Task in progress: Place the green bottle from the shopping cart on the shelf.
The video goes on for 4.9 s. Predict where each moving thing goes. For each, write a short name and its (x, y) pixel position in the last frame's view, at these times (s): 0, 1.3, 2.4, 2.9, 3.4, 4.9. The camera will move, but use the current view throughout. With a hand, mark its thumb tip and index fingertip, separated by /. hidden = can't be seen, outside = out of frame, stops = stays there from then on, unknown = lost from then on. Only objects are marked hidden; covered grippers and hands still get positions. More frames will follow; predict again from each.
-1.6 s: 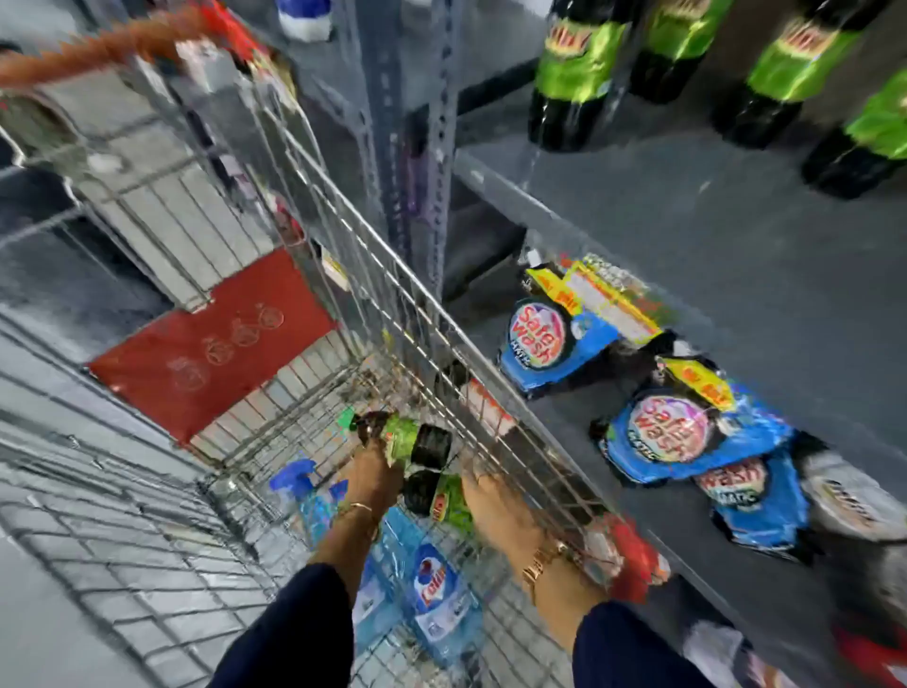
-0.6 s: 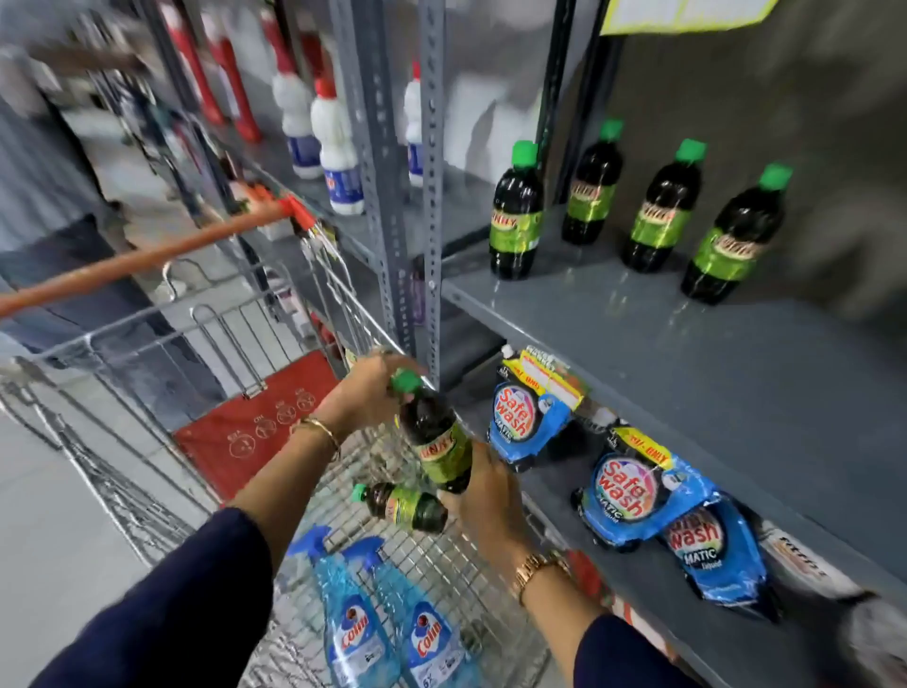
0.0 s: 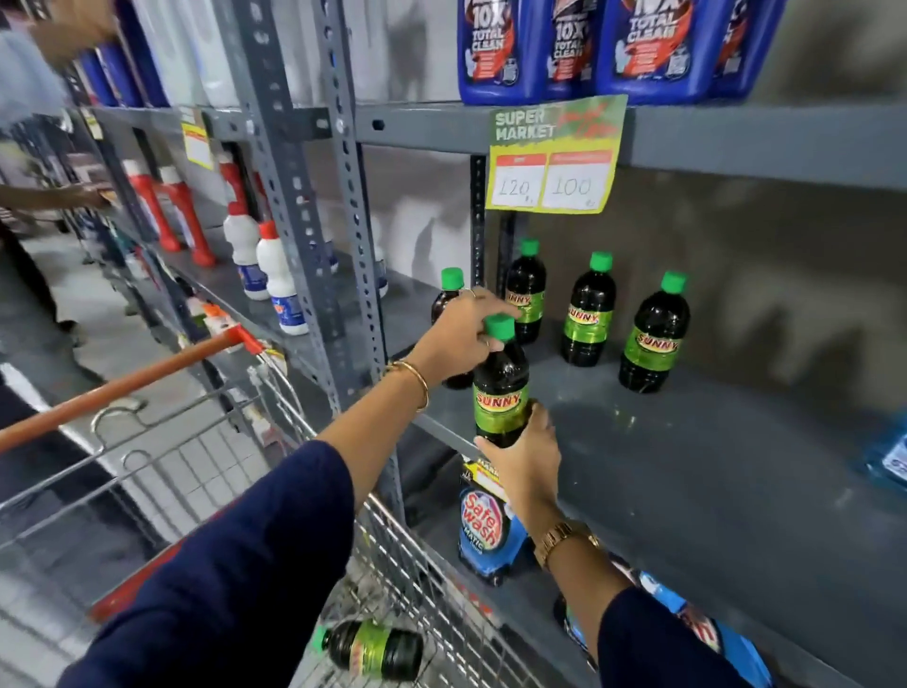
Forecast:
dark bottle with green cap and label: (500, 390) (524, 355) stops
dark bottle with green cap and label: (371, 650) (371, 650) (356, 634) (362, 546) (544, 430) (644, 394)
left hand: (490, 346)/(514, 314) (330, 523)/(328, 521) (329, 600)/(321, 610) (362, 484)/(341, 488) (572, 370)/(537, 338) (477, 448)/(466, 458)
right hand: (478, 437)/(525, 406) (396, 583)/(376, 564) (397, 660)/(389, 609) (356, 606)/(390, 570) (511, 488)/(555, 470) (509, 547)/(501, 517)

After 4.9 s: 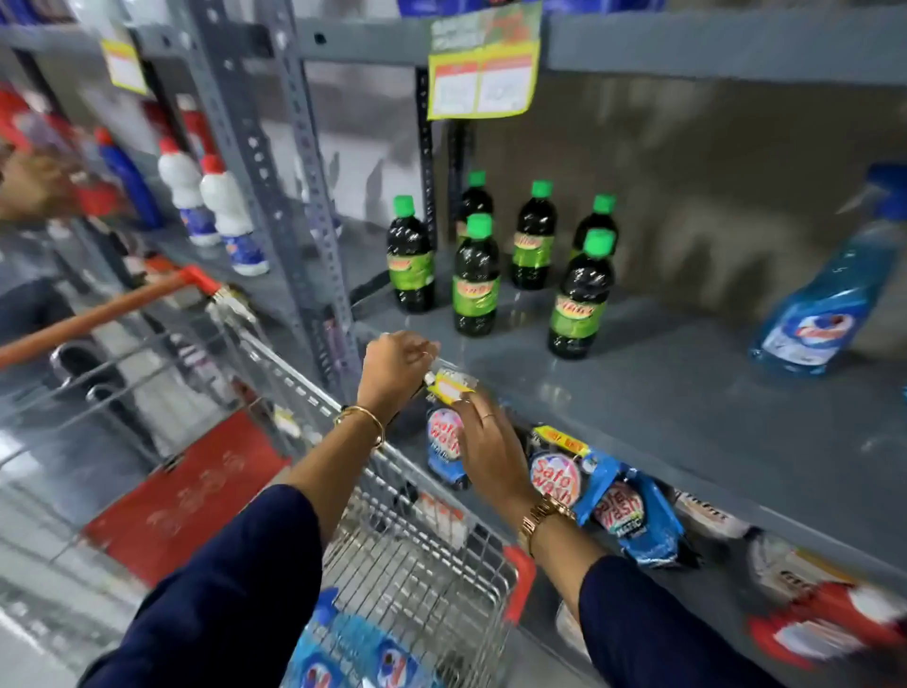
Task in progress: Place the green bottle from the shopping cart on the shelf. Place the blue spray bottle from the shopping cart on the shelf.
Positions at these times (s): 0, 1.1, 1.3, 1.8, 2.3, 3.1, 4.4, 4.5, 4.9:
blue Colin spray bottle: (378, 653) (381, 679) (379, 674) (362, 607) (498, 466) outside outside stops
left hand: (436, 349)/(426, 360) (355, 616)/(338, 630) (358, 607)/(336, 632) (341, 537)/(323, 551) (496, 364)/(450, 376) outside (885, 379)/(843, 367) (767, 371)/(724, 363) (421, 398)/(413, 412)
right hand: (467, 428)/(460, 407) outside/(405, 666) outside/(404, 667) (374, 635)/(398, 607) (521, 486)/(528, 467) outside (873, 464)/(887, 438) (791, 442)/(785, 421) (486, 447)/(489, 416)

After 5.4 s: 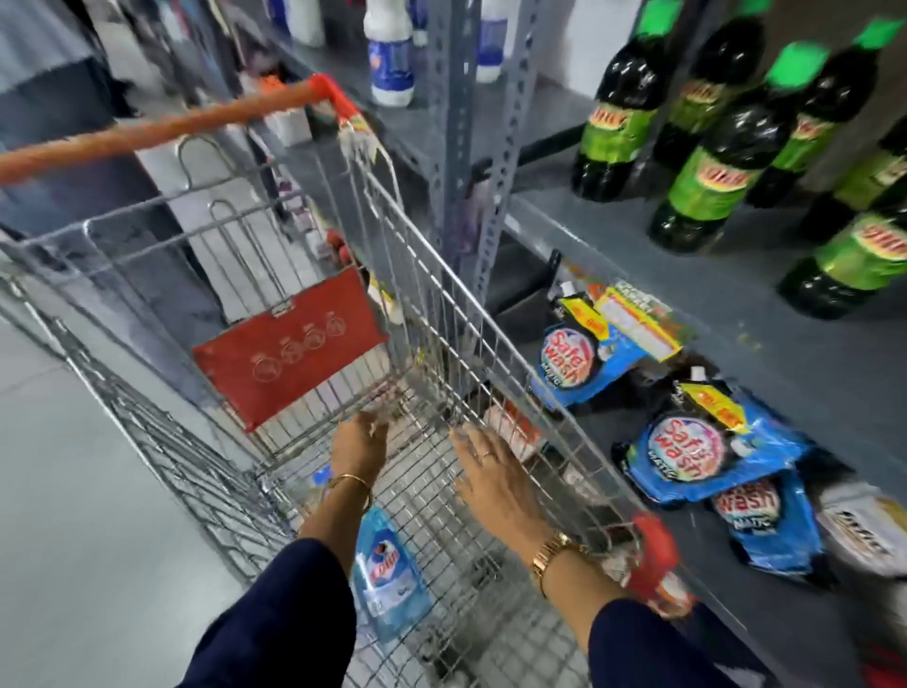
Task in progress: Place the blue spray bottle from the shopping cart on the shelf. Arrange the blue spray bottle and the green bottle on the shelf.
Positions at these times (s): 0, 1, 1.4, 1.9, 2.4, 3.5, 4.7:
blue Colin spray bottle: (380, 563) (385, 562) (405, 531) (497, 454) outside outside outside
left hand: (386, 426)/(374, 430) (371, 490)/(358, 508) (389, 460)/(388, 490) (522, 393)/(490, 396) outside outside outside
right hand: (465, 471)/(453, 422) (386, 601)/(399, 548) (414, 581)/(427, 523) (515, 540)/(537, 482) outside outside outside

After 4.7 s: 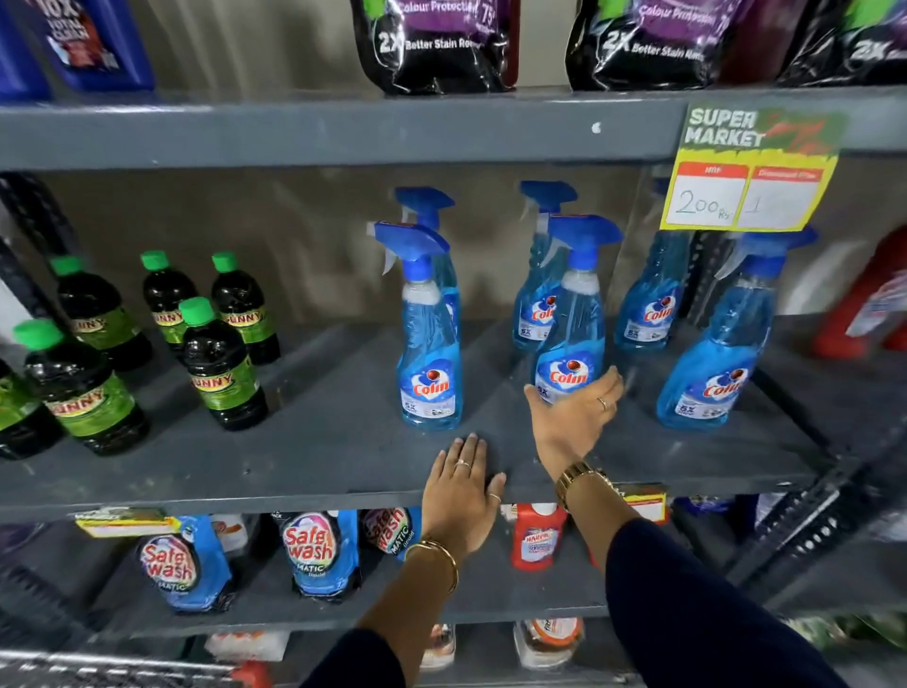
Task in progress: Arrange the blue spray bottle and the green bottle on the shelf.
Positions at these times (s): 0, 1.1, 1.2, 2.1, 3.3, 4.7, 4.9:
blue Colin spray bottle: (572, 326) (575, 333) (577, 332) (429, 344) stops
blue Colin spray bottle: (428, 340) (428, 340) (428, 340) (429, 341) (434, 343) (412, 292) (412, 292)
left hand: (505, 467)/(481, 430) (502, 467)/(478, 429) (503, 467)/(478, 428) (413, 491)/(367, 441) (391, 486)/(354, 436) (214, 505)/(172, 460) (200, 514)/(167, 461)
right hand: (528, 386)/(612, 371) (527, 402)/(617, 354) (525, 402)/(617, 355) (403, 426)/(452, 383) (431, 434)/(457, 388) (210, 424)/(249, 397) (208, 418)/(249, 390)

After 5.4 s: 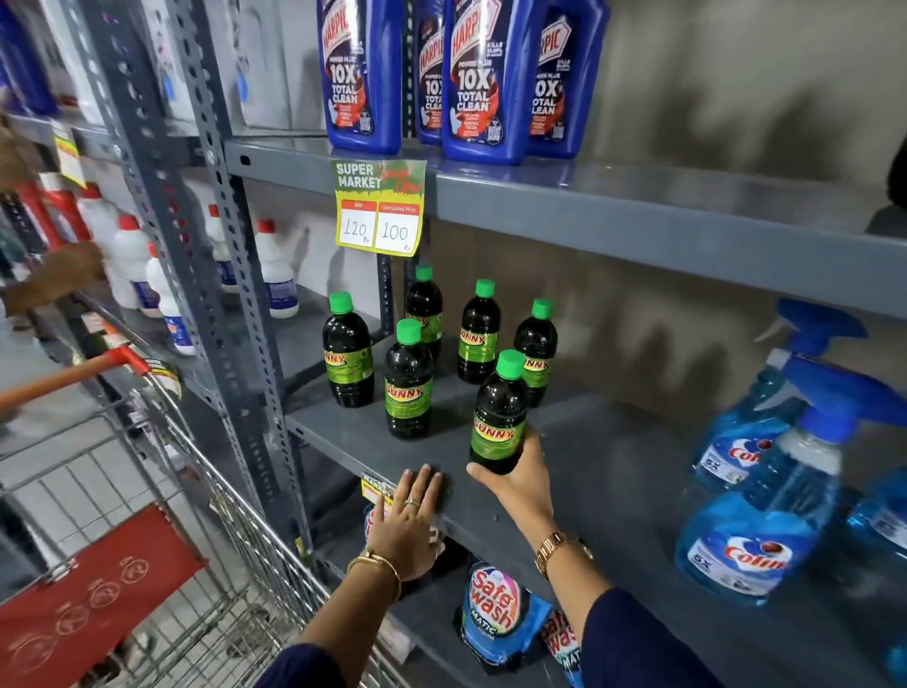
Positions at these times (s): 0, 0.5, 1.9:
left hand: (446, 537)/(430, 468) (376, 527)/(377, 460) (357, 489)/(371, 450)
right hand: (469, 465)/(510, 428) (442, 468)/(434, 433) (389, 439)/(444, 407)

